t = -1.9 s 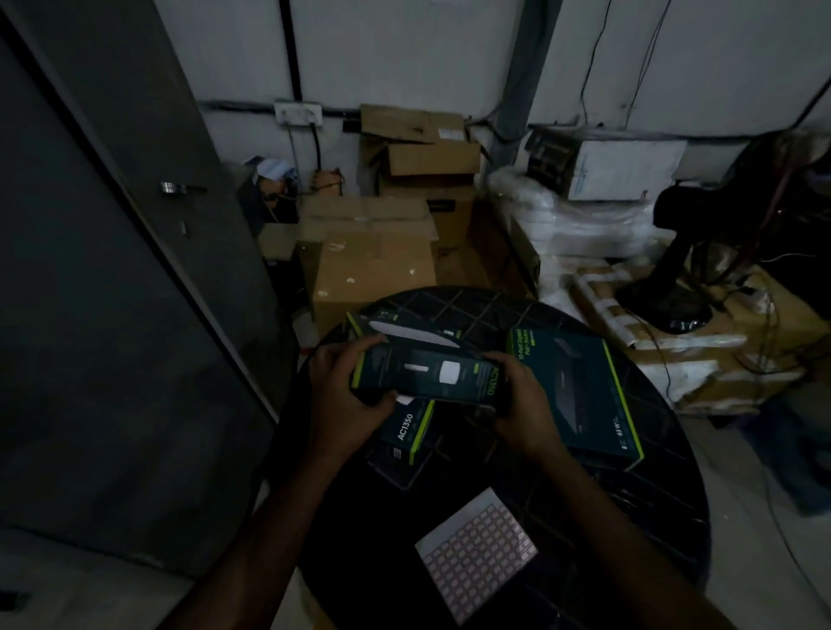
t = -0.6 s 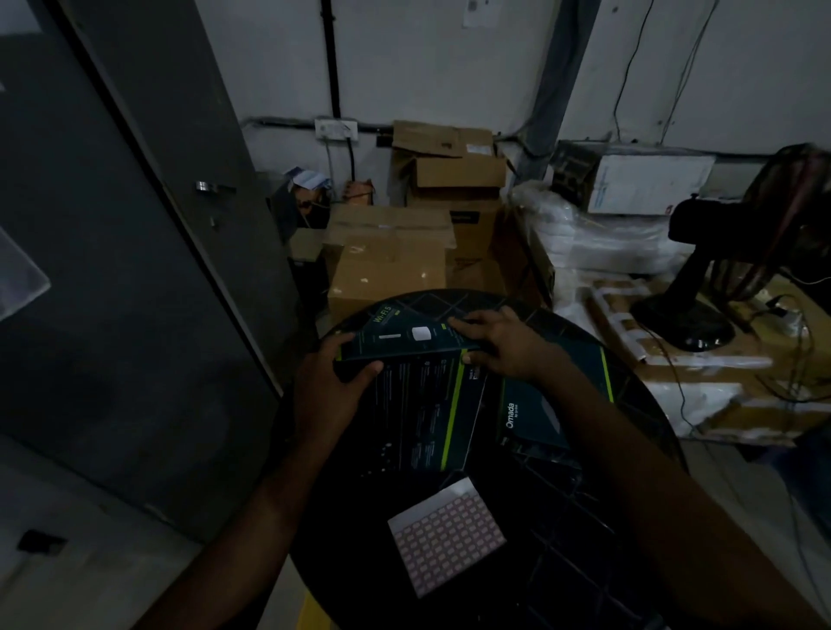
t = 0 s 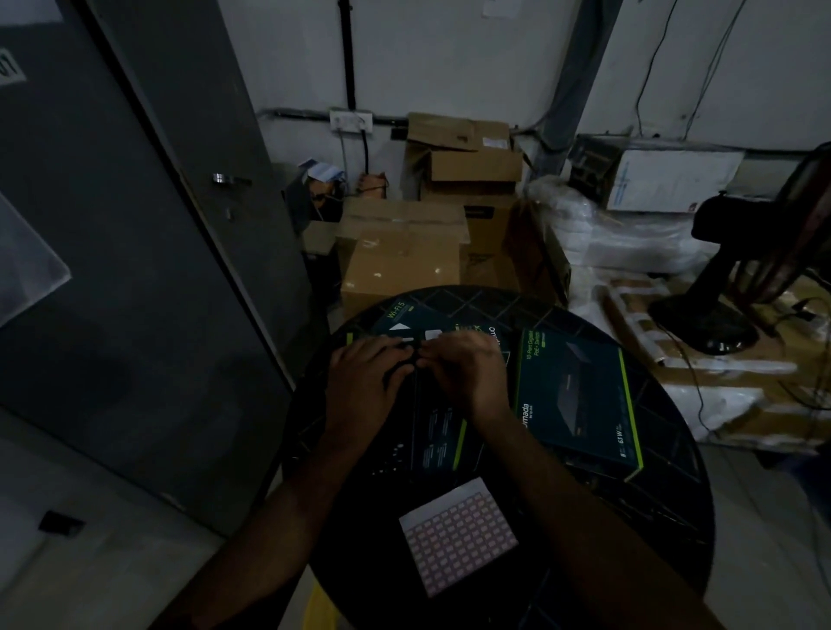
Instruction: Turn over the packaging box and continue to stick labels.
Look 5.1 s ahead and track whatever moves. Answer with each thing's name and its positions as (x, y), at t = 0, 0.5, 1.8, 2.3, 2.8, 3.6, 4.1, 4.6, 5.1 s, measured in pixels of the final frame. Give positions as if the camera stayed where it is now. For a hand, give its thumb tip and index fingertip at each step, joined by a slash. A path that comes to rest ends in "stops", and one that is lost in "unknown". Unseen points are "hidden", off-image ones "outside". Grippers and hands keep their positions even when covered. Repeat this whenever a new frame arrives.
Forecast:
dark teal Omada AC1350 box: (415, 396) (418, 397) (424, 392) (429, 394) (426, 388) (427, 371) stops
sheet of red and white labels: (458, 535) (458, 535) (458, 535) (447, 514) (434, 492) (418, 444) (419, 439) (421, 434) (439, 419)
left hand: (407, 366)/(409, 351) (391, 377)/(412, 360) (446, 395)/(443, 341) (445, 409)/(445, 347) (451, 406)/(450, 399) (440, 398)/(439, 394) (444, 399)/(443, 388) (442, 395)/(441, 384) (441, 388)/(442, 374)
right hand: (421, 363)/(419, 355) (433, 369)/(437, 356) (486, 421)/(494, 363) unknown

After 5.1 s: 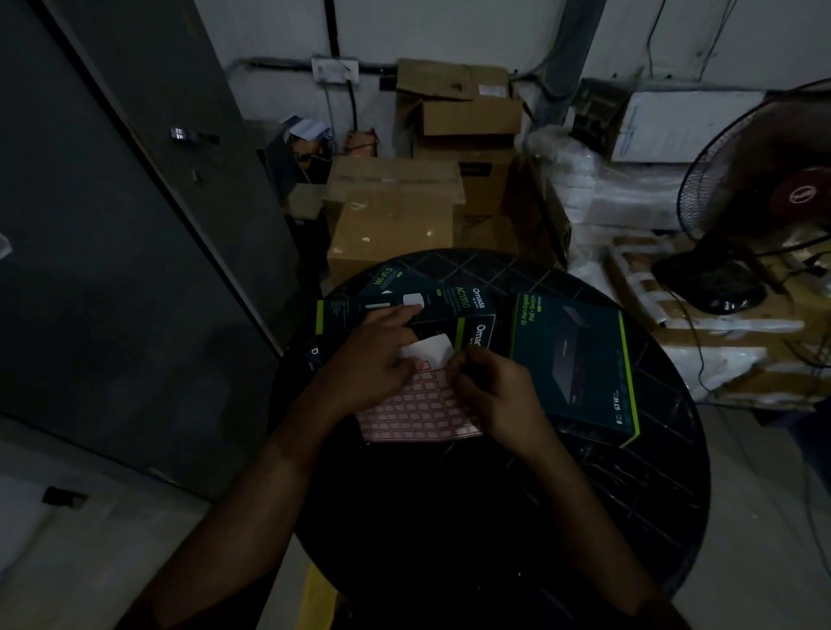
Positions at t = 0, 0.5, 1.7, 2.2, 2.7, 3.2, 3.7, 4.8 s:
dark teal Omada AC1350 box: (405, 338) (404, 363) (399, 371) (397, 372) (394, 372) (393, 370) (395, 370) (404, 377)
sheet of red and white labels: (418, 396) (460, 493) stops
small red and white label: hidden hidden hidden hidden hidden hidden (407, 326) (415, 341)
left hand: (421, 362)/(423, 347) (427, 368)/(429, 308) (391, 340)/(391, 333) (388, 340)/(391, 332) (381, 343)/(391, 329) (386, 338)/(391, 329) (391, 340)/(392, 330) (391, 352)/(391, 345)
right hand: (454, 375)/(449, 381) (488, 469)/(488, 468) (421, 320)/(419, 317) (417, 330)/(428, 332) (413, 330)/(428, 337) (415, 336)/(419, 329) (414, 331)/(414, 323) (426, 346)/(427, 332)

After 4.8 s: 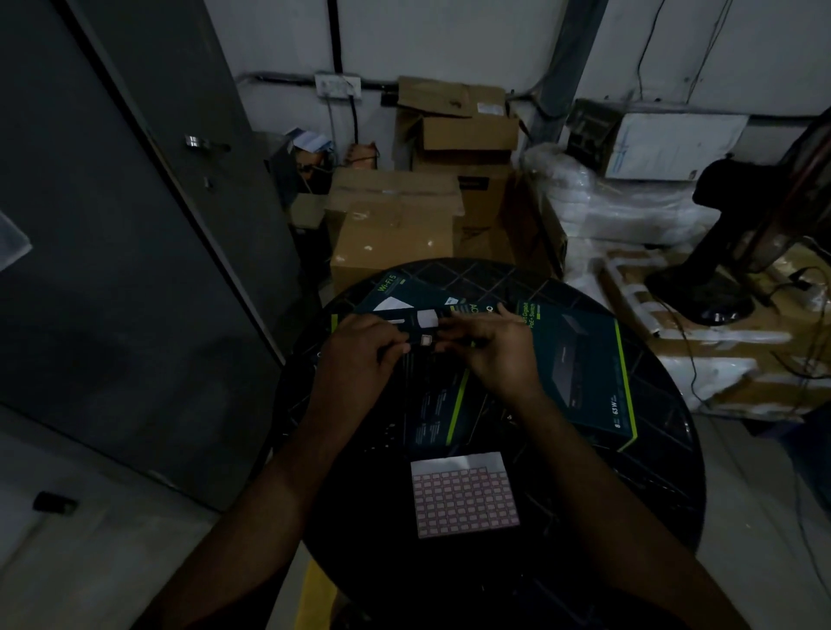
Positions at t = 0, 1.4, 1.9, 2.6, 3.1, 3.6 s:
dark teal Omada AC1350 box: (415, 374) (487, 387) (435, 383) (431, 354) (442, 377) (464, 375)
left hand: (404, 350)/(403, 344) (398, 409)/(409, 337) (375, 409)/(379, 353) (401, 365)/(384, 301) (386, 365)/(381, 322) (415, 342)/(414, 335)
right hand: (437, 345)/(437, 332) (415, 404)/(410, 341) (497, 402)/(486, 336) (486, 343)/(495, 253) (459, 365)/(430, 308) (428, 345)/(424, 339)

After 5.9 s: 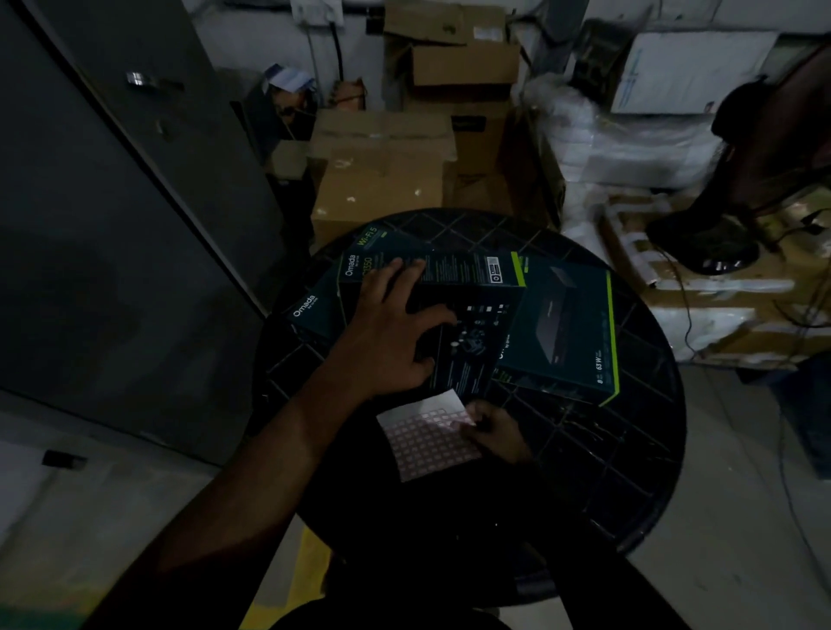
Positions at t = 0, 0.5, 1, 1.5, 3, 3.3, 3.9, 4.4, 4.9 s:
dark teal Omada AC1350 box: (435, 318) (431, 299) (433, 301) (432, 304) (430, 300) (428, 302) (429, 320) (429, 330) (428, 339)
sheet of red and white labels: (430, 435) (414, 394) (402, 395) (415, 386) (397, 371) (410, 373) (425, 444) (441, 465) (437, 467)
small red and white label: hidden hidden hidden hidden hidden hidden hidden (485, 441) (448, 302)
left hand: (432, 363)/(452, 318) (438, 347)/(419, 350) (431, 351)/(412, 349) (435, 355)/(439, 344) (432, 340)/(418, 341) (427, 344)/(410, 349) (428, 350)/(436, 326) (412, 336)/(426, 324) (409, 296)/(420, 278)
right hand: (451, 423)/(460, 423) (467, 360)/(491, 319) (435, 353)/(444, 336) (434, 358)/(444, 339) (451, 341)/(449, 345) (471, 324)/(469, 333) (468, 421)/(471, 414) (481, 429)/(482, 430) (461, 302)/(461, 309)

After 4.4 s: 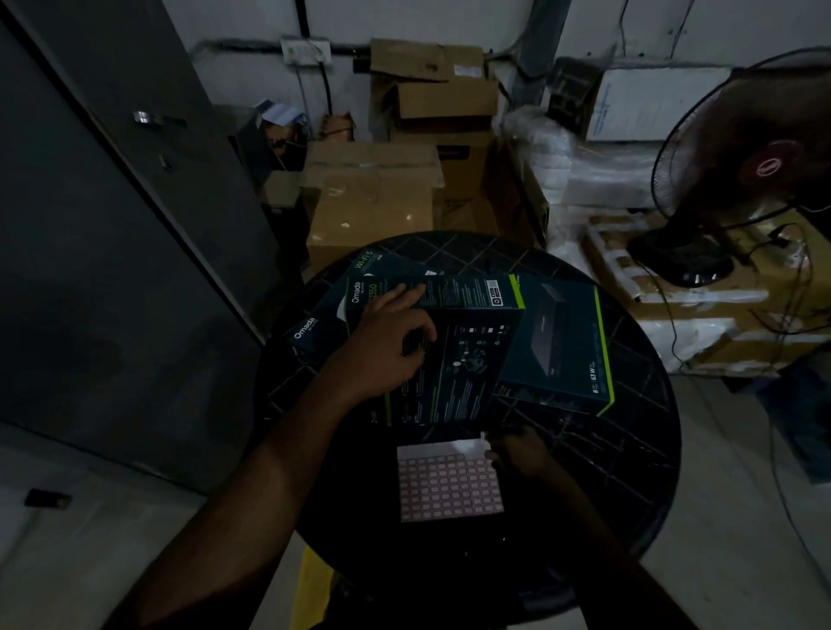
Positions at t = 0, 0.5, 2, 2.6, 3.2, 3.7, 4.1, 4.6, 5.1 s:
dark teal Omada AC1350 box: (435, 344) (435, 353) (435, 348) (437, 349) (433, 349) (433, 351) (436, 353) (436, 353) (413, 319)
small red and white label: (490, 453) (453, 317) (435, 312) (435, 313) (438, 314) (440, 316) (440, 319) (441, 322) (415, 333)
left hand: (419, 350)/(432, 338) (415, 313)/(424, 296) (438, 324)/(430, 310) (433, 321)/(428, 307) (421, 332)/(428, 309) (388, 323)/(395, 300) (362, 325)/(361, 306) (349, 315)/(346, 286) (302, 279)/(329, 292)
right hand: (485, 442)/(486, 443) (465, 316)/(465, 322) (457, 323)/(444, 313) (448, 316)/(446, 309) (444, 316)/(441, 312) (469, 321)/(485, 320) (504, 328)/(513, 324) (496, 362)/(515, 298) (484, 354)/(487, 266)

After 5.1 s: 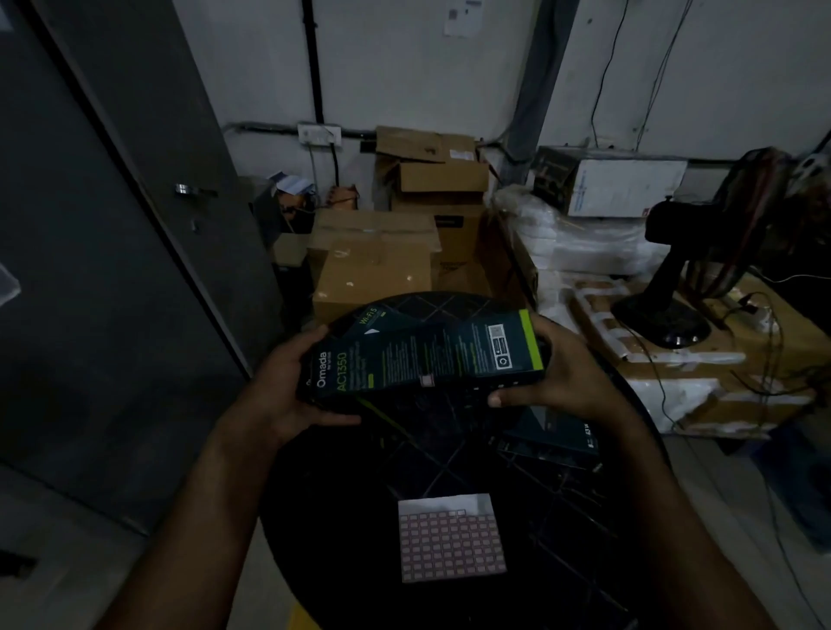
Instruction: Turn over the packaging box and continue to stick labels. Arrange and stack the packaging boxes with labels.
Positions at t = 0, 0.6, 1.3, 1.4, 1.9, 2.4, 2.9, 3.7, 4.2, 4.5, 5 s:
dark teal Omada AC1350 box: (422, 370) (415, 372) (456, 388) (478, 385) (560, 375) stops
dark teal Omada AC1350 box: (377, 325) (377, 325) (377, 325) (377, 325) (377, 325) (377, 325) (382, 354) (370, 389) (383, 366) (416, 371) (434, 388)
small red and white label: (427, 381) (417, 435) hidden hidden hidden hidden hidden hidden hidden hidden hidden
left hand: (328, 331)/(350, 344) (328, 393)/(341, 339) (426, 426)/(435, 384) (457, 420)/(460, 384) (548, 405)/(547, 386) (504, 407)/(509, 399) (355, 455)/(349, 452) (315, 468)/(302, 431) (349, 396)/(321, 334) (369, 379)/(347, 329) (388, 379)/(403, 341)
right hand: (489, 400)/(490, 324) (503, 393)/(483, 338) (474, 420)/(478, 380) (496, 414)/(499, 376) (587, 400)/(581, 376) (551, 404)/(548, 388) (382, 449)/(380, 404) (389, 479)/(393, 452) (412, 402)/(431, 348) (453, 373)/(458, 318) (444, 369)/(438, 334)

